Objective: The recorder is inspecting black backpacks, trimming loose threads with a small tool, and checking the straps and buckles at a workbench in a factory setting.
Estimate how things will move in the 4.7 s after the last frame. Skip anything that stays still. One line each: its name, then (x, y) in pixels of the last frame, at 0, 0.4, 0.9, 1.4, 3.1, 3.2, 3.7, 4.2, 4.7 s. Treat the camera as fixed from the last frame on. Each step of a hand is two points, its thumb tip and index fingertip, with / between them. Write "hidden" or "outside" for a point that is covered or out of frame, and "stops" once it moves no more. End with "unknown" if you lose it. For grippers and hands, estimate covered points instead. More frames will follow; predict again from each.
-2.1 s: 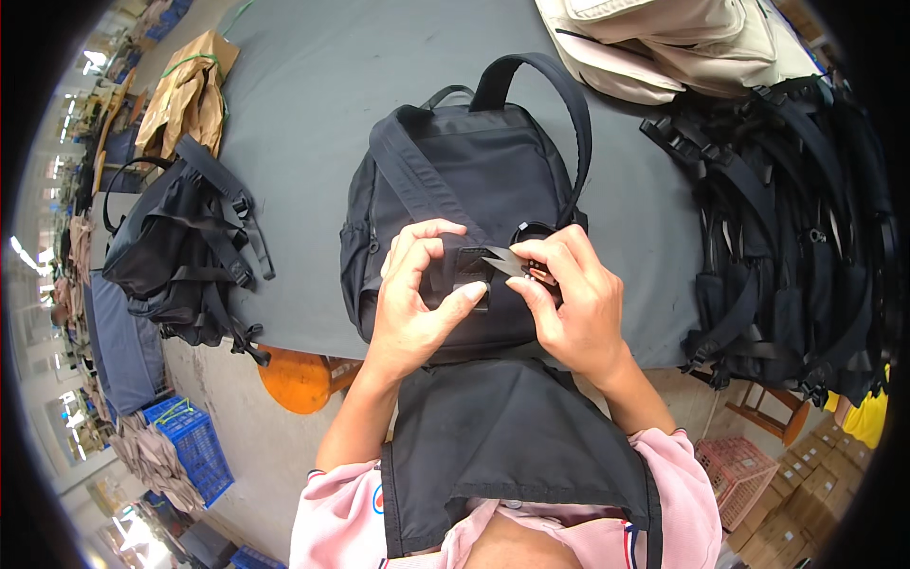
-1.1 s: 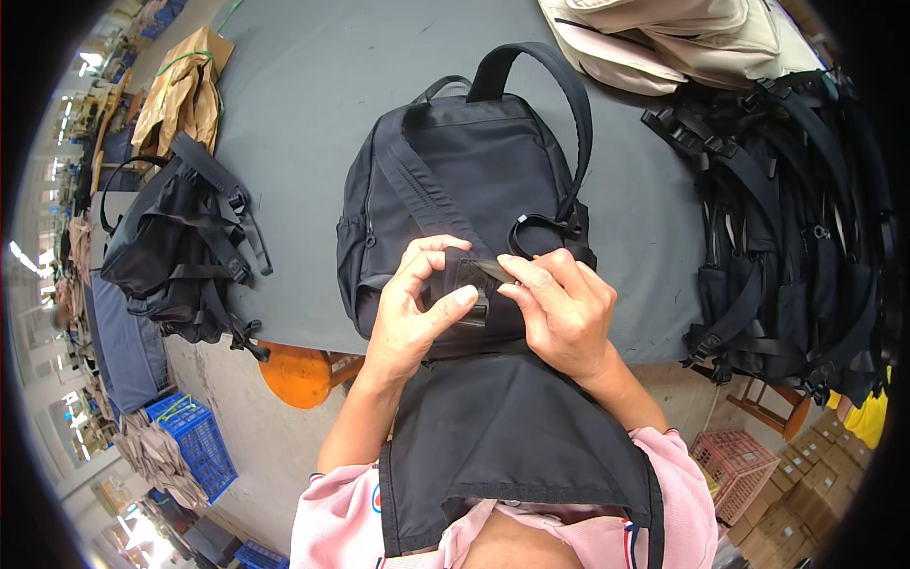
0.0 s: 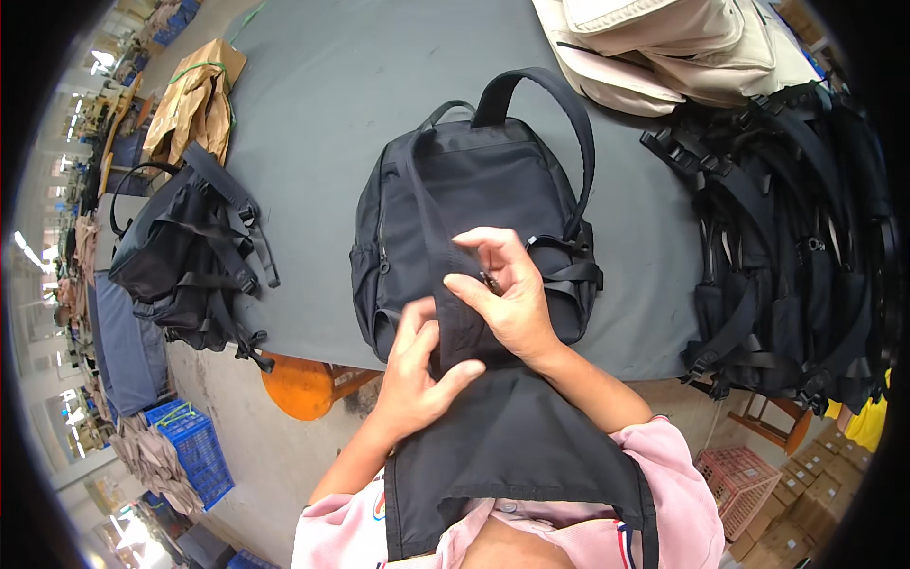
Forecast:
black backpack: (469, 225) (475, 225) (462, 231) (463, 232) (467, 236) (464, 237) (454, 240) stops
thread snips with orange loop: (489, 280) (515, 279) (489, 282) (492, 284) (428, 224) (448, 216) (469, 263) (477, 269) (493, 250)
left hand: (481, 365)/(463, 320) (460, 303)/(443, 284) (462, 301)/(450, 276) (469, 307)/(454, 278) (423, 268)/(403, 233) (424, 257)/(410, 225) (439, 284)/(439, 228) (439, 287)/(448, 234) (453, 274)/(449, 234)
right hand: (447, 282)/(455, 242) (489, 263)/(474, 268) (492, 292)/(490, 264) (494, 293)/(491, 271) (425, 241)/(426, 225) (432, 230)/(436, 211) (472, 271)/(469, 252) (484, 278)/(477, 259) (466, 270)/(457, 250)

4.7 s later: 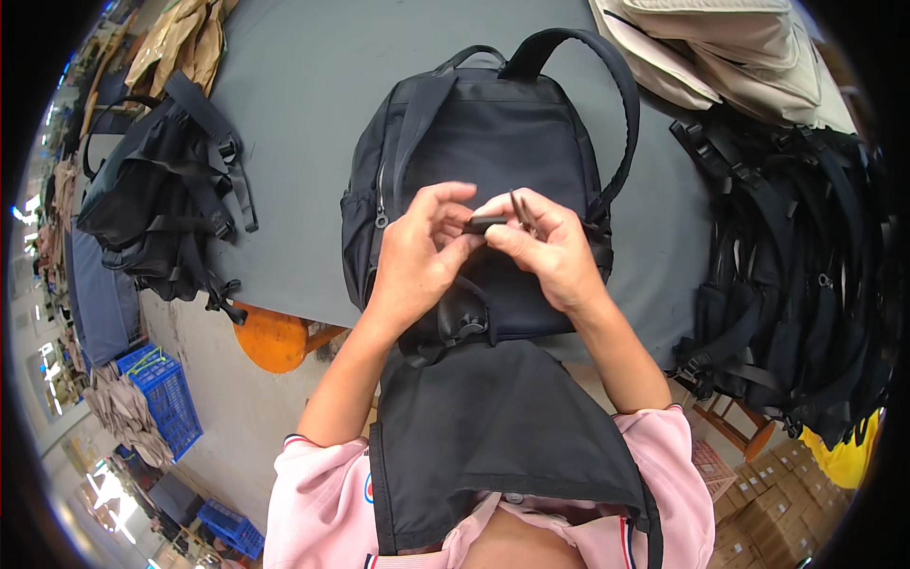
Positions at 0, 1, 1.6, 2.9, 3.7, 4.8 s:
black backpack: (476, 196) (485, 193) (468, 211) (463, 224) (493, 247) (503, 254)
thread snips with orange loop: (523, 218) (525, 250) (589, 262) (470, 359) (509, 370) (527, 403)
left hand: (468, 236)/(469, 191) (485, 248)/(470, 189) (449, 113)/(428, 61) (422, 310)/(424, 287) (498, 314)/(487, 312) (483, 361)/(484, 364)
right hand: (488, 236)/(481, 212) (517, 259)/(534, 229) (564, 255)/(590, 231) (454, 350)/(458, 333) (483, 352)/(507, 353) (513, 406)/(538, 387)

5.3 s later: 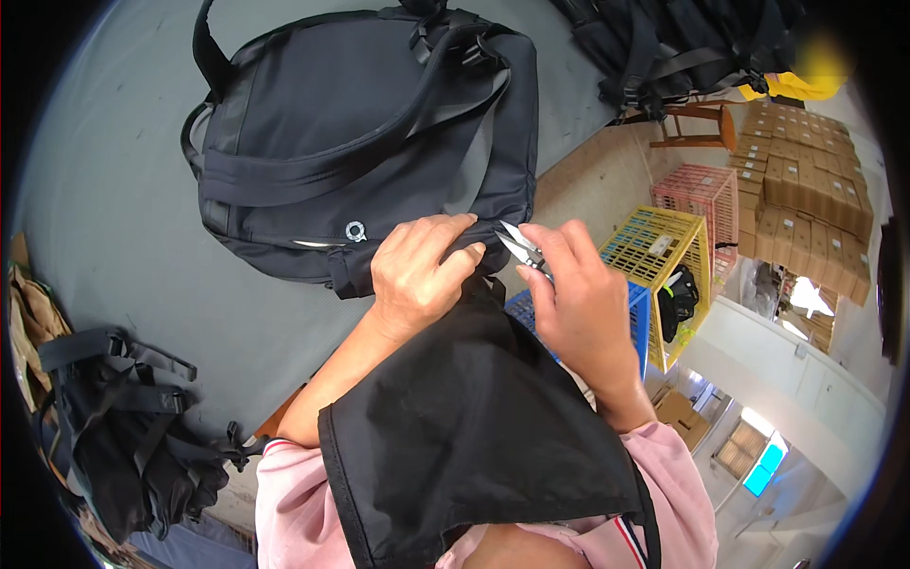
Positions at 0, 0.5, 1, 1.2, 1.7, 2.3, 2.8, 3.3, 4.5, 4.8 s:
thread snips with orange loop: (528, 252) (513, 246) (517, 234) (518, 240) (557, 251) (536, 211) (519, 206) (515, 207) (513, 217) (512, 217)
left hand: (467, 249)/(467, 248) (474, 231)/(473, 228) (480, 234)/(478, 229) (484, 232)/(482, 226) (476, 229)/(475, 227) (456, 224)/(455, 230) (442, 229)/(446, 236) (440, 232)/(441, 246) (439, 239)/(441, 235) (435, 240)/(438, 235)
right hand: (525, 273)/(529, 233) (503, 260)/(528, 215) (508, 245)/(519, 210) (521, 240)/(527, 208) (551, 238)/(563, 201) (549, 218)/(537, 183) (530, 214)/(513, 191) (530, 215)/(510, 194) (534, 220)/(507, 204) (531, 227)/(513, 209)

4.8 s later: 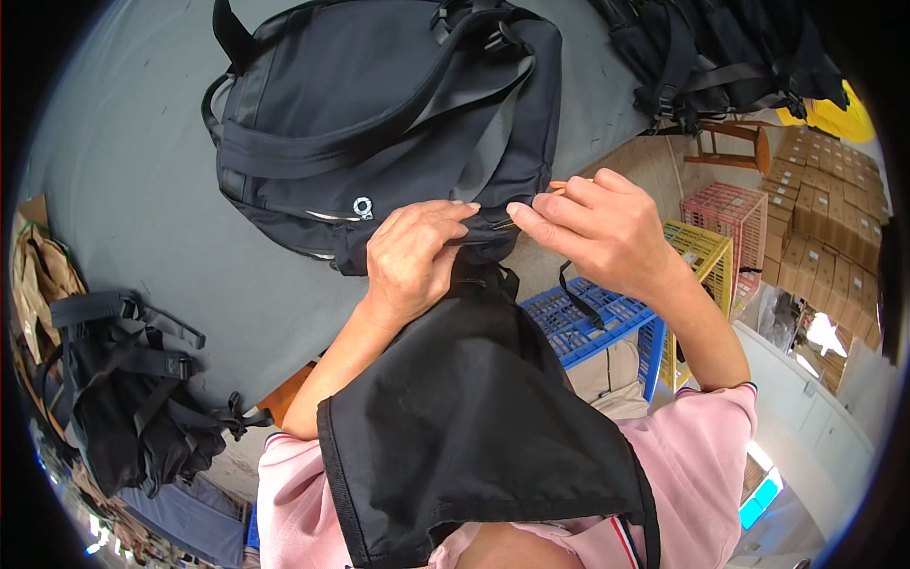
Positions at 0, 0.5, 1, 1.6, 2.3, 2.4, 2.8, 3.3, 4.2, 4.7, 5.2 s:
black backpack: (388, 125) (392, 126) (389, 126) (390, 126) (393, 125) (390, 124) (396, 123) (397, 124) (369, 144) (381, 127) (372, 133)
thread snips with orange loop: (529, 219) (521, 219) (529, 217) (519, 219) (487, 220) (521, 189) (565, 238) (534, 234) (533, 93) (545, 94) (565, 128)
left hand: (450, 235)/(452, 230) (452, 235)/(454, 230) (451, 234)/(455, 227) (454, 234)/(456, 228) (456, 239)/(463, 234) (454, 237)/(460, 232) (458, 237)/(468, 221) (483, 233)/(474, 211) (522, 155)/(523, 135) (492, 59)/(491, 35) (497, 63)/(488, 84)
right hand: (548, 231)/(530, 211) (543, 225)/(528, 211) (541, 229)/(527, 196) (542, 225)/(529, 205) (489, 229)/(490, 209) (500, 196)/(512, 186) (530, 235)/(532, 209) (503, 236)/(515, 209) (503, 85)/(513, 95) (505, 87)/(515, 80) (510, 144)/(509, 125)

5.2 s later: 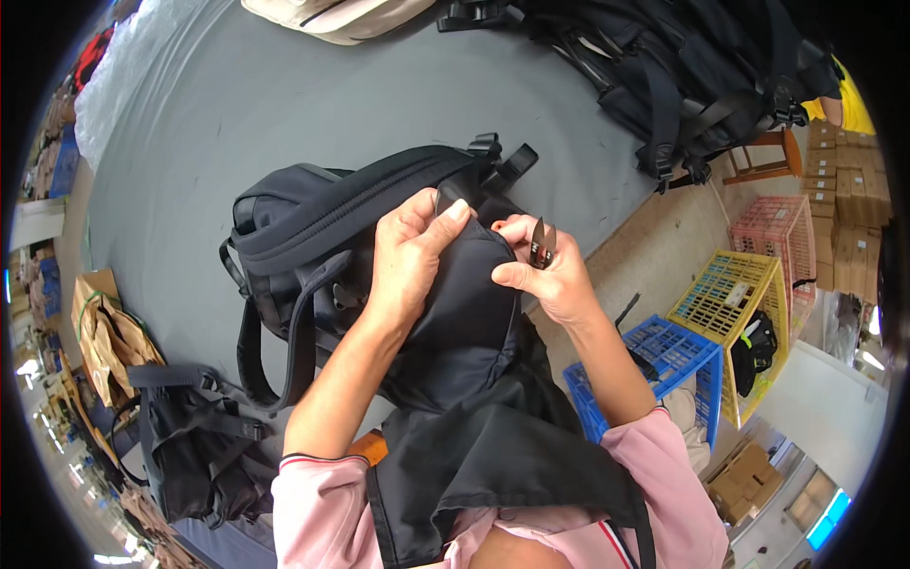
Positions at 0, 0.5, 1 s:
black backpack: (381, 284) (369, 294) (366, 297)
thread snips with orange loop: (542, 246) (535, 253) (520, 246)
left hand: (468, 206)/(465, 225) (458, 213)/(468, 205) (459, 214)/(465, 202)
right hand: (491, 275)/(494, 251) (541, 265)/(536, 228) (541, 263)/(524, 233)

